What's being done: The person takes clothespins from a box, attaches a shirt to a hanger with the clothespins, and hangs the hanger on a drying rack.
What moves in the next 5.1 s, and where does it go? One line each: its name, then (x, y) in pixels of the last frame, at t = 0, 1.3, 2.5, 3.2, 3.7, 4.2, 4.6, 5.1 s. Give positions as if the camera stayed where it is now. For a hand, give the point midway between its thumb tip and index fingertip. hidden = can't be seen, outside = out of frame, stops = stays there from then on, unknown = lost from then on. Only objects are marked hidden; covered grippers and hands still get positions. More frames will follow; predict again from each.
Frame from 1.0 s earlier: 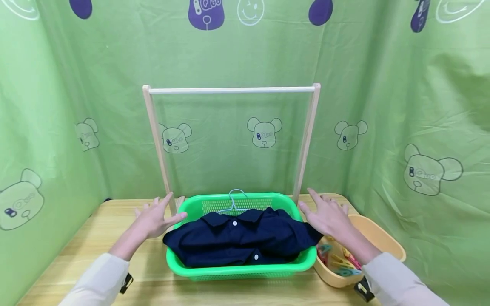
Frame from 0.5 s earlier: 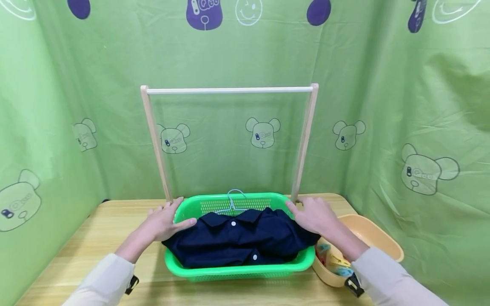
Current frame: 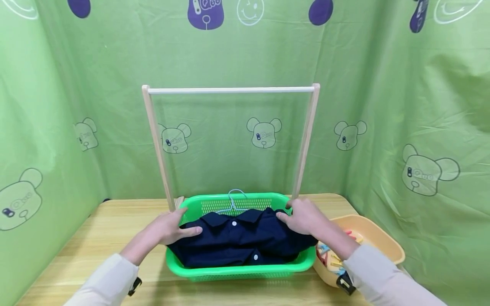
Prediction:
navy shirt on a light blue hanger: (240, 238) (240, 238) (238, 236) (238, 234) (238, 233) (239, 231) (240, 229) (240, 227)
left hand: (207, 217) (207, 235) (202, 220) (202, 221) (204, 215) (204, 214) (202, 213) (199, 210)
right hand: (293, 211) (292, 226) (293, 224) (294, 221) (294, 220) (299, 218) (301, 212) (306, 206)

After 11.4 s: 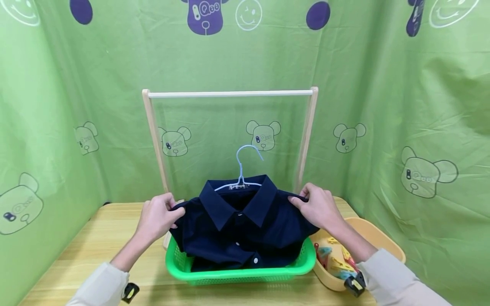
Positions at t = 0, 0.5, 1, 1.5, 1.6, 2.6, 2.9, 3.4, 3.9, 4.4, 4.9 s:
right hand: (307, 198) (307, 198) (307, 199) (306, 198) (307, 198) (311, 189) (317, 183) (328, 182) (338, 197) (338, 217) (332, 232)

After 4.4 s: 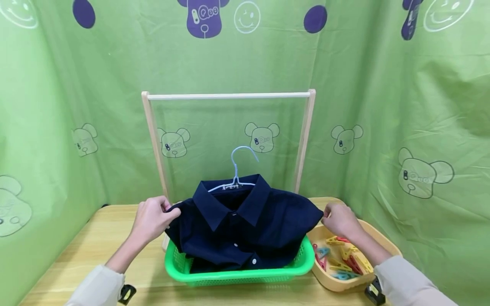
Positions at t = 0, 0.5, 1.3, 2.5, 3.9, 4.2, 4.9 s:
red clothespin: (317, 251) (317, 251) (317, 251) (318, 250) (319, 234) (324, 227) (328, 210)
right hand: (336, 218) (330, 233) (328, 243) (334, 240) (336, 227) (338, 222) (339, 207)

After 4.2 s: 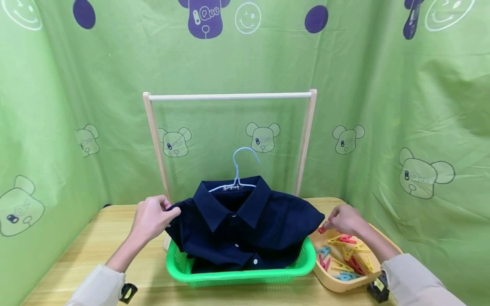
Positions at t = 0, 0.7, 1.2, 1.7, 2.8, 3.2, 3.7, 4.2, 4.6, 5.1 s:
red clothespin: (325, 228) (329, 210) (321, 198) (312, 188) (284, 182) (275, 186) (264, 188) (253, 189) (247, 188) (235, 193)
right hand: (339, 222) (340, 208) (334, 193) (325, 182) (298, 175) (290, 178) (280, 180) (270, 182) (263, 181) (251, 185)

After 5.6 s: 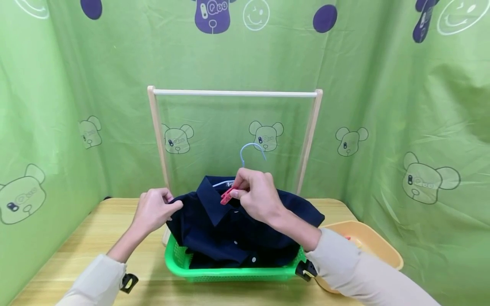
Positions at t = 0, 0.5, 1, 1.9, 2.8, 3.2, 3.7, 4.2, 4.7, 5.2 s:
red clothespin: (227, 196) (214, 197) (203, 193) (198, 192) (195, 193) (194, 191) (193, 189) stops
right hand: (244, 191) (233, 193) (221, 190) (218, 193) (214, 195) (211, 195) (206, 191) (210, 188) (216, 191) (223, 189)

